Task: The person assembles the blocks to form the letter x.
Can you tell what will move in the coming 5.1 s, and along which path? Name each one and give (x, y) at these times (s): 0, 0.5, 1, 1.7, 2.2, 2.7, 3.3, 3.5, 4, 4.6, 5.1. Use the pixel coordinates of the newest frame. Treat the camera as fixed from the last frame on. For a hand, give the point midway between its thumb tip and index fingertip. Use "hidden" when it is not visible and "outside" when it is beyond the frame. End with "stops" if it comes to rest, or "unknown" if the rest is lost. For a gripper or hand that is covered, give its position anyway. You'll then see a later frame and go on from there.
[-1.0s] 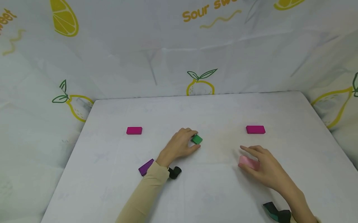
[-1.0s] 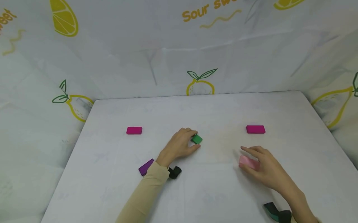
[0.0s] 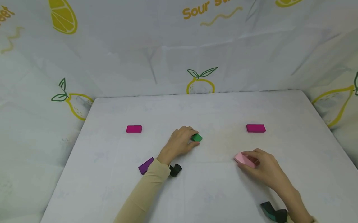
light pink rectangular block: (244, 160) (233, 155) (219, 149) (209, 147) (207, 146) stops
right hand: (246, 163) (234, 156) (220, 150) (211, 147) (210, 146) (208, 146) (209, 144) stops

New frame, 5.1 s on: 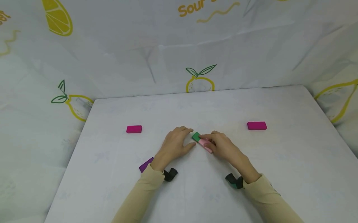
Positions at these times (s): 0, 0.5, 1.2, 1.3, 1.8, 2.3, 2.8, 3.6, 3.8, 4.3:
purple rectangular block: (146, 165) (146, 165) (146, 165) (146, 165) (146, 165) (150, 164) (152, 163) (162, 155) (166, 153) (171, 152)
left hand: (199, 138) (188, 143) (168, 150) (165, 153) (157, 161) (157, 165) (157, 165) (166, 157) (169, 155) (176, 154)

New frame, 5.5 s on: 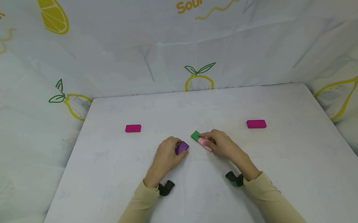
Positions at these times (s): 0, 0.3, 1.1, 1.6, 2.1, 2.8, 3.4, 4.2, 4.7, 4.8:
purple rectangular block: (182, 148) (185, 146) (189, 143) (189, 142) (190, 142) stops
left hand: (189, 149) (192, 146) (195, 144) (197, 142) (197, 142) (197, 142) (197, 142) (202, 139) stops

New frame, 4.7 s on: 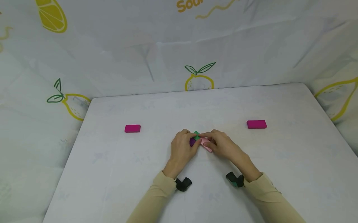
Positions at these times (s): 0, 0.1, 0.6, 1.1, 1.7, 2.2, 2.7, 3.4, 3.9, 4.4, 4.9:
magenta rectangular block: (257, 125) (257, 125) (257, 125) (257, 125) (257, 125) (257, 125) (257, 125) (257, 125) (255, 124) (254, 123) (250, 123)
right hand: (206, 140) (207, 141) (206, 141) (206, 140) (220, 132) (241, 124) (253, 123) (255, 125) (255, 126) (254, 126) (249, 126)

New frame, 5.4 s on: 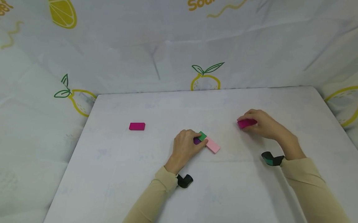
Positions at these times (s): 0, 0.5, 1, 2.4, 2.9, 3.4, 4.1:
magenta rectangular block: (247, 123) (234, 125) (225, 126) (209, 130) stops
right hand: (247, 125) (235, 127) (226, 129) (210, 133) stops

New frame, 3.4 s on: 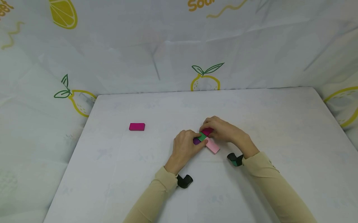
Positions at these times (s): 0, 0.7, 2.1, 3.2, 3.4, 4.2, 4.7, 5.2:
left hand: (208, 139) (208, 139) (209, 139) (209, 139) (209, 139) (209, 139) (201, 133) (180, 129)

